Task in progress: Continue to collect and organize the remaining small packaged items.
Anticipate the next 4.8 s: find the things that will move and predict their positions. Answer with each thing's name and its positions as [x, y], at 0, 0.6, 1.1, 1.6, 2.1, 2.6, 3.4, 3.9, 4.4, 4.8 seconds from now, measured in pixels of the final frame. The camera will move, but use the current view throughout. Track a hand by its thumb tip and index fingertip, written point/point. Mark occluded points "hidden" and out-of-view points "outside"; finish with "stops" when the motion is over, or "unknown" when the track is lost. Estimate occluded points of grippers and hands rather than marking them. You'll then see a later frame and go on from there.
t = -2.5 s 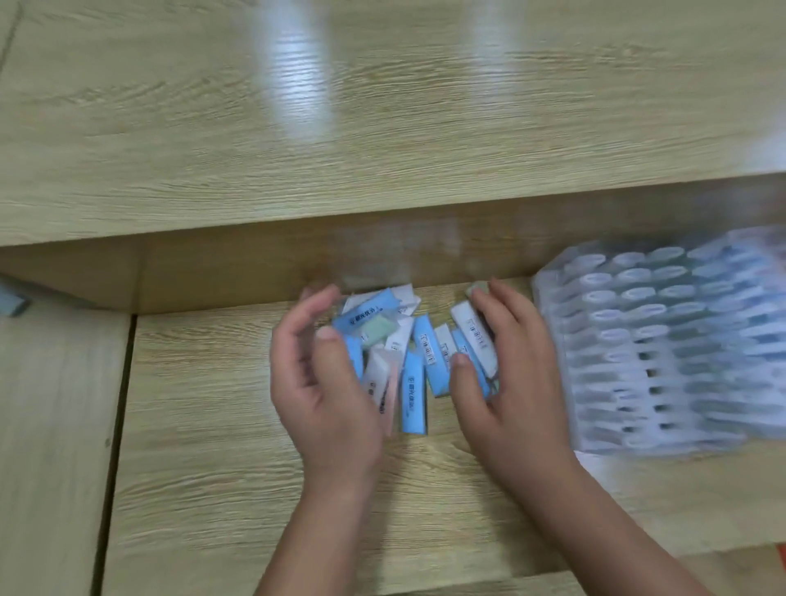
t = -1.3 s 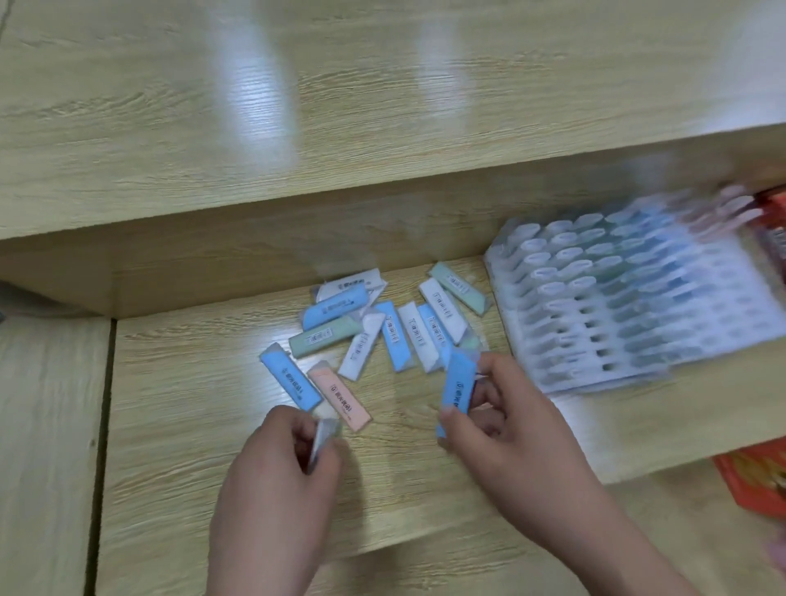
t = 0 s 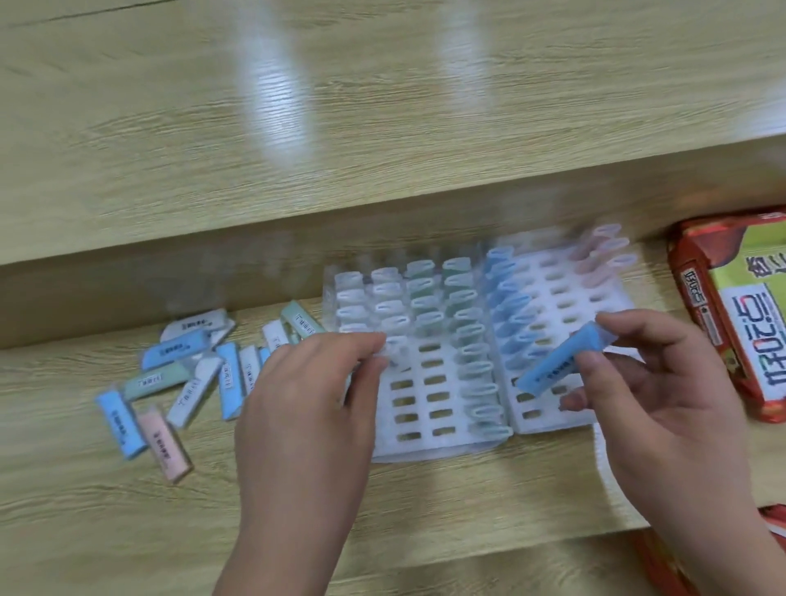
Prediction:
blue small flat case: [562, 359] [541, 367] [526, 373] hidden hidden hidden hidden hidden hidden hidden
blue small flat case: [122, 423] [122, 423] [122, 423] [122, 423] [97, 412] [84, 441] [559, 381] [543, 384] [541, 385] [535, 382]
pink small flat case: [163, 445] [163, 445] [163, 445] [159, 439] [155, 433] [189, 465] [668, 310] [650, 277] [632, 282] [625, 284]
left hand: [380, 359]/[383, 344] [391, 366]/[397, 361] [400, 368]/[399, 361] [171, 435]/[178, 415] [106, 427]/[94, 412] [100, 458]/[67, 421] [570, 395]/[577, 384] [557, 399]/[559, 385] [552, 403]/[554, 394] [528, 408]/[535, 401]
right hand: [587, 359]/[608, 326] [566, 373]/[569, 352] [552, 376]/[542, 364] [265, 405]/[262, 377] [135, 450]/[158, 410] [172, 484]/[173, 418] [690, 306]/[701, 293] [681, 271]/[676, 251] [672, 286]/[660, 262] [653, 293]/[638, 275]

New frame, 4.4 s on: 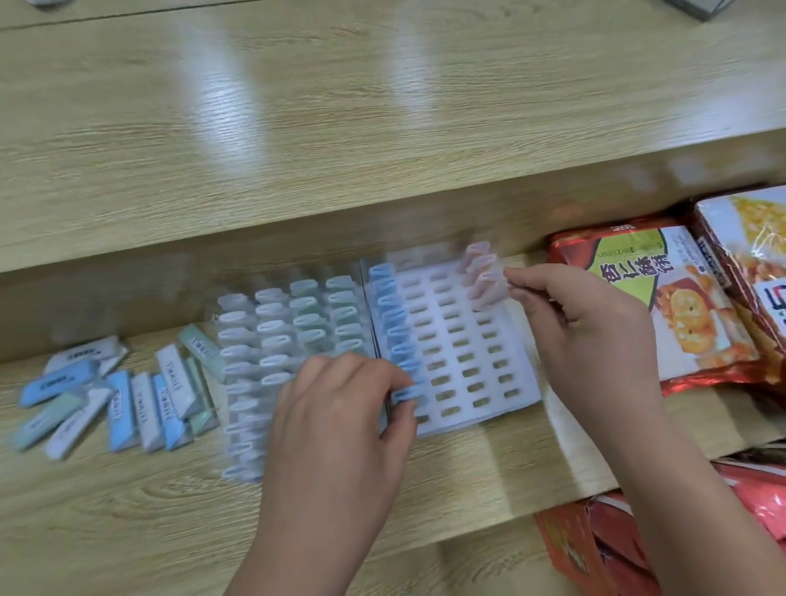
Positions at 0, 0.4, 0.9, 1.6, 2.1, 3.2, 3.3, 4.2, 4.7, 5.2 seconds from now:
green small flat case: [47, 420] [47, 420] [47, 420] [61, 409] [4, 430] [273, 359] [287, 356] [314, 350] stops
blue small flat case: [122, 409] [122, 409] [122, 409] [122, 409] [98, 422] [418, 346] [431, 338] [442, 357] [435, 405] [414, 416]
left hand: [413, 410]/[413, 401] [403, 416]/[399, 409] [250, 397]/[250, 383] [22, 427]/[18, 399] outside [269, 362]/[270, 373] [285, 362]/[282, 365] [295, 367]/[302, 365] [308, 369]/[308, 356] [304, 353]/[310, 354]
right hand: [526, 295]/[513, 273] [514, 301]/[500, 286] [305, 364]/[297, 349] [66, 434]/[121, 386] [92, 431]/[107, 429] [432, 352]/[432, 327] [447, 344]/[445, 322] [456, 359]/[455, 339] [454, 426]/[437, 409] [431, 448]/[413, 429]

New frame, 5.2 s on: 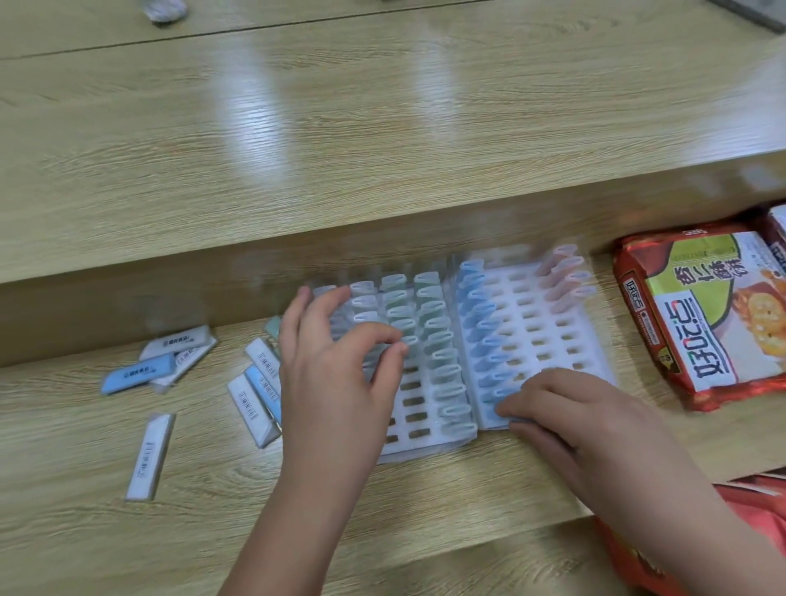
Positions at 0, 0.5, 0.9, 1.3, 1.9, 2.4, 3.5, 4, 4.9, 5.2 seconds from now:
blue small flat case: [504, 407] [477, 406] hidden hidden hidden hidden hidden hidden hidden hidden
white small flat case: [150, 456] [150, 456] [146, 443] [138, 444] [244, 394] [360, 399] [338, 394] hidden hidden hidden
white small flat case: [252, 410] [255, 404] [257, 398] [256, 420] [434, 391] [396, 371] [385, 367] hidden hidden hidden
white small flat case: [176, 342] [176, 342] [176, 342] [176, 342] [176, 342] [176, 342] [176, 342] [176, 342] [153, 358] [179, 345]
white small flat case: [264, 361] [264, 361] [264, 361] [264, 361] [264, 361] [264, 361] [264, 361] [257, 349] [229, 351] [323, 332]
blue small flat case: [138, 372] [138, 372] [138, 372] [138, 372] [138, 372] [138, 372] [138, 372] [133, 372] [148, 409] [148, 409]
left hand: [402, 343]/[407, 344] [328, 384]/[333, 369] [136, 466]/[107, 433] [135, 447]/[117, 455] [257, 413]/[273, 404] [371, 409]/[375, 398] [339, 412]/[338, 402] [155, 381]/[133, 357] [149, 365]/[142, 359] [189, 353]/[163, 327]
right hand: [522, 439]/[507, 419] [469, 423]/[477, 405] [192, 433]/[220, 397] [207, 437]/[233, 425] [426, 403]/[415, 377] [396, 380]/[399, 370] [384, 382]/[362, 364] [273, 371]/[283, 361] [229, 358]/[225, 347] [338, 336]/[315, 307]

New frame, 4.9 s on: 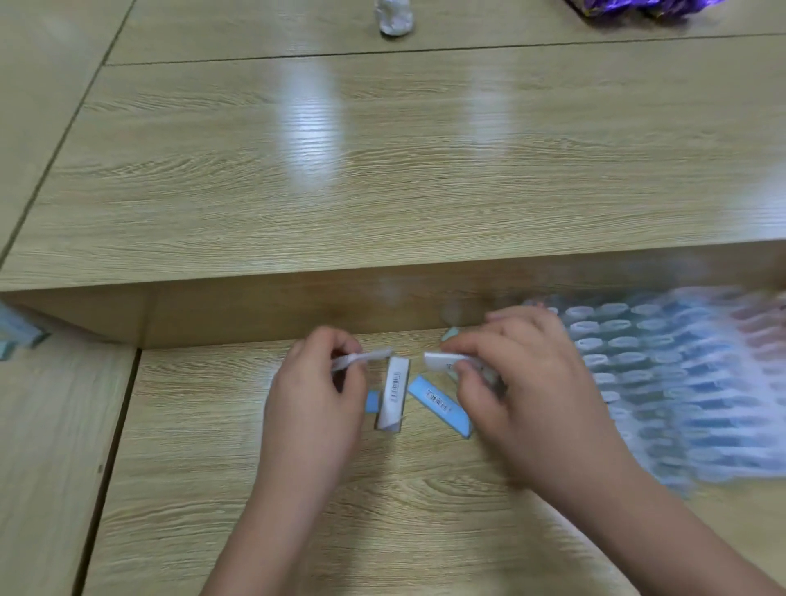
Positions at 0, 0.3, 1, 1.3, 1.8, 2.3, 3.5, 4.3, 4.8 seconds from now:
white small flat case: [361, 358] [468, 353] [631, 467] [629, 478] [624, 478] hidden hidden hidden hidden
white small flat case: [452, 361] [609, 357] [697, 433] [658, 452] [624, 454] hidden hidden hidden hidden
blue small flat case: [440, 406] [440, 406] [440, 406] [440, 406] [440, 406] [440, 406] [356, 394] [665, 374] [627, 386]
green small flat case: [486, 388] [486, 388] [486, 388] [486, 388] [486, 388] [486, 388] [416, 400] outside [648, 379]
left hand: [354, 363]/[361, 358] [469, 362]/[475, 335] [632, 480]/[654, 463] [639, 481]/[644, 466] [612, 491]/[628, 473] [483, 439]/[472, 414] [359, 404]/[364, 384] [663, 390]/[674, 373] [616, 392]/[639, 378]
right hand: [462, 368]/[451, 357] [639, 366]/[607, 332] [702, 447]/[685, 427] [676, 461]/[642, 438] [639, 455]/[647, 449] [608, 436]/[587, 417] [425, 418]/[414, 397] outside [665, 388]/[644, 360]

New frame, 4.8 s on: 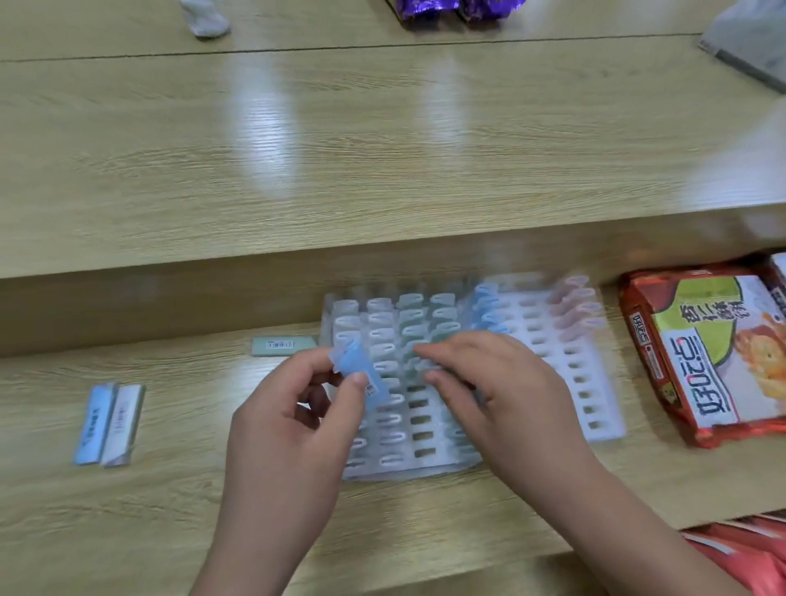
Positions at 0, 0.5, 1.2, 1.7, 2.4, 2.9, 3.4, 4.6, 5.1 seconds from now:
blue small flat case: [360, 372] [364, 374] [371, 373] [490, 377] [566, 296] [523, 286] hidden hidden [514, 290]
green small flat case: [284, 345] [284, 345] [284, 345] [284, 345] [284, 345] [284, 345] [284, 345] [225, 373] [395, 419]
blue small flat case: [95, 423] [95, 423] [95, 423] [95, 423] [95, 423] [95, 423] [95, 423] [67, 406] [241, 366]
left hand: [361, 378]/[372, 364] [367, 386]/[374, 375] [370, 379]/[380, 368] [476, 390]/[488, 376] [521, 371]/[503, 341] [525, 373]/[508, 337] [419, 355]/[419, 322] [79, 403]/[80, 407] [241, 375]/[244, 354]
right hand: [429, 372]/[417, 346] [427, 379]/[429, 369] [417, 377]/[420, 371] [501, 388]/[489, 352] [576, 300]/[585, 278] [541, 286]/[534, 274] [494, 297]/[484, 282] [214, 371]/[232, 359] [396, 432]/[439, 354]

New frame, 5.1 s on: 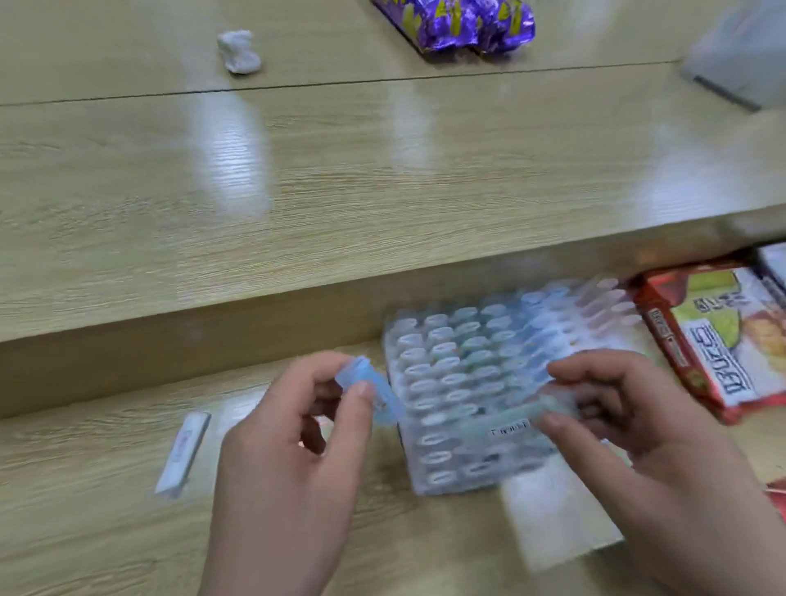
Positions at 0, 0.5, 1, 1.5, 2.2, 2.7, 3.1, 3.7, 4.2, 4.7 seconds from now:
green small flat case: [513, 425] [680, 391] [531, 390] [494, 388] hidden hidden hidden hidden hidden hidden
blue small flat case: [371, 390] [587, 378] [471, 364] [467, 362] [630, 334] [573, 302] [565, 300] hidden hidden hidden
white small flat case: [182, 453] [182, 453] [182, 453] [182, 453] [182, 453] [182, 453] [182, 453] [182, 453] [182, 453] [116, 512]
left hand: [374, 398]/[375, 377] [590, 388]/[579, 364] [460, 369]/[477, 348] [459, 366]/[469, 343] [617, 343]/[626, 306] [579, 378]/[556, 355] [577, 379]/[553, 353] [473, 396]/[460, 356] outside outside
right hand: [545, 435]/[546, 361] [705, 385]/[722, 362] [548, 393]/[548, 375] [517, 393]/[507, 388] [631, 358]/[631, 298] [590, 300]/[583, 285] [588, 296]/[578, 286] [575, 314]/[554, 298] [220, 483]/[180, 447] [106, 514]/[139, 509]

